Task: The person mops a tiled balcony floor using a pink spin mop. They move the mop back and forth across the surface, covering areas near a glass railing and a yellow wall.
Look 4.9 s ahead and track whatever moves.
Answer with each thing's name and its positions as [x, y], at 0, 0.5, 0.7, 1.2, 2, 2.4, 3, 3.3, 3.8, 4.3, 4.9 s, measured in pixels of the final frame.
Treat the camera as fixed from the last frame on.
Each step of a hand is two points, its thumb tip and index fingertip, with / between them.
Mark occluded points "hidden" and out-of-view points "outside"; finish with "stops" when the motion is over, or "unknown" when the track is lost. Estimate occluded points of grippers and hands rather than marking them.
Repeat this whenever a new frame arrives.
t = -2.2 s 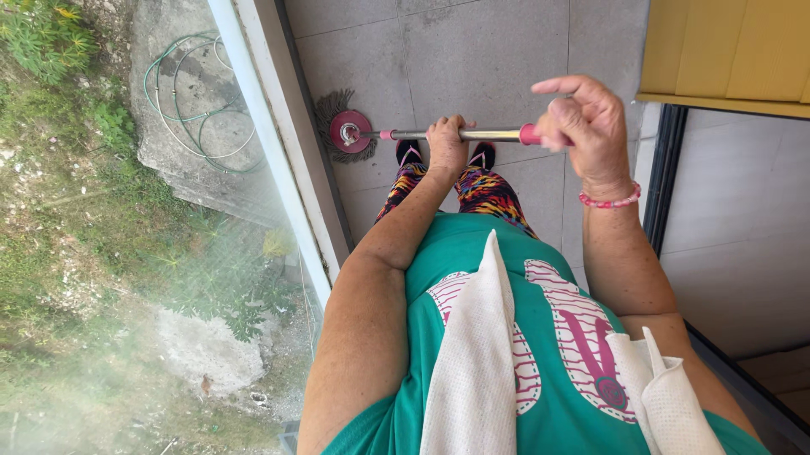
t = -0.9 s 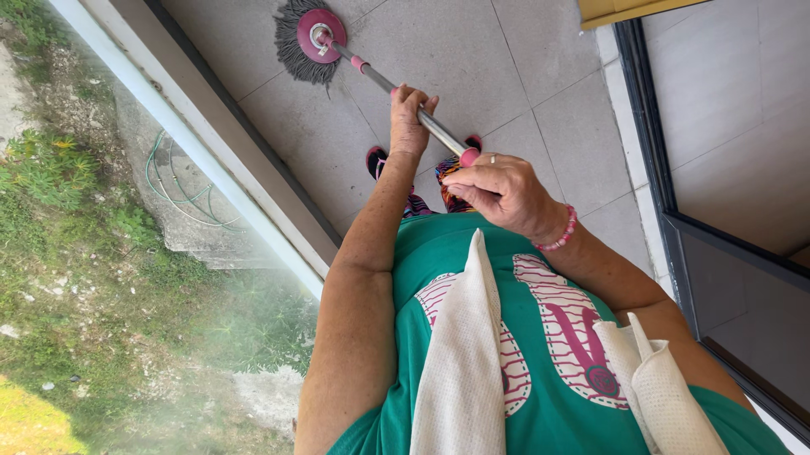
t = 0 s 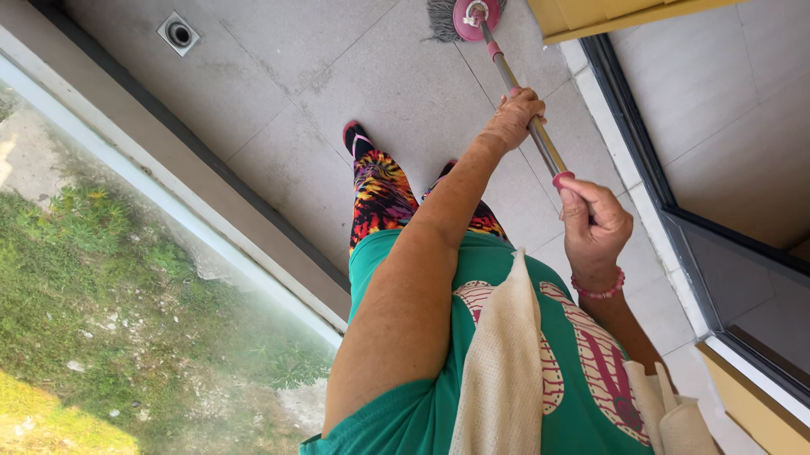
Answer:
pink spin mop: [476, 16] outside outside [221, 109] [264, 46] [179, 48] [145, 59] [163, 37] [160, 30] [152, 80] [156, 79]
left hand: [535, 129]/[539, 123] [444, 64]/[446, 55] [398, 52]/[394, 50] [367, 86]/[363, 93] [435, 75]/[429, 61] [359, 98]/[339, 46] [105, 403]/[162, 355] outside/[267, 423] [199, 424]/[226, 378] [464, 169]/[471, 134] [350, 105]/[345, 45]
right hand: [563, 190]/[564, 183] [473, 94]/[471, 88] [418, 58]/[416, 55] [364, 51]/[357, 54] [512, 16]/[503, 11] [377, 8]/[371, 11] outside outside outside outside outside

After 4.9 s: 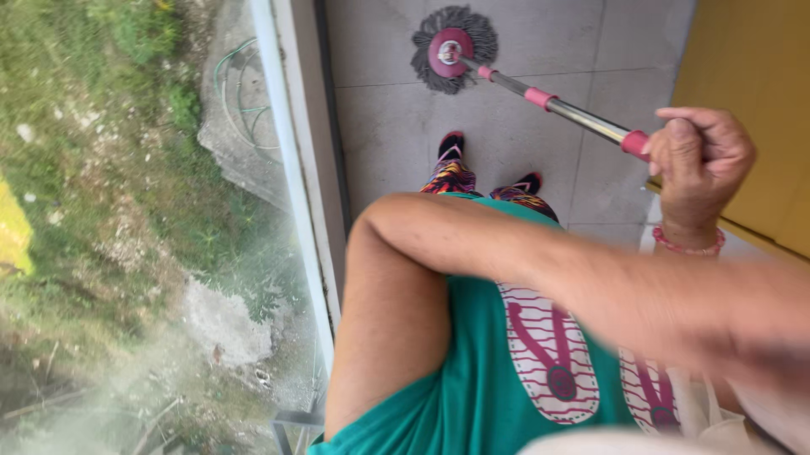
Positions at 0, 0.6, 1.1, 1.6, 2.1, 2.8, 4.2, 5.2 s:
pink spin mop: [451, 52] [457, 50] [544, 42] [466, 38] [361, 69] [540, 41] [356, 47] [593, 58]
left hand: [546, 160]/[587, 122] [601, 149]/[600, 136] [636, 156]/[649, 139] [593, 137]/[587, 126] [485, 111]/[479, 103] [618, 145]/[611, 138] [456, 123]/[458, 111] [579, 177]/[607, 98]
right hand: [675, 119]/[664, 119] [671, 184]/[652, 182] [745, 200]/[710, 208] [755, 173]/[746, 169] [576, 118]/[562, 117] [677, 230]/[674, 221] [518, 185]/[522, 152] [621, 151]/[637, 144]

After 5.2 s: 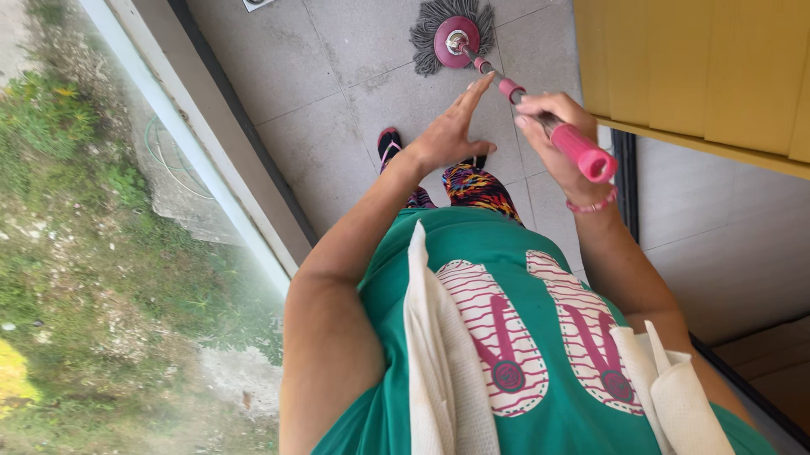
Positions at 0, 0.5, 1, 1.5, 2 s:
pink spin mop: [457, 42] [457, 39] [529, 20] [437, 73] [288, 226]
left hand: [494, 152]/[491, 71] [473, 202]/[451, 196] [524, 222]/[507, 212] [450, 269]/[429, 264] [352, 369]/[334, 375]
right hand: [516, 122]/[527, 111] [435, 120]/[447, 116] [485, 123]/[493, 114] [425, 169]/[425, 162] [356, 262]/[349, 263]

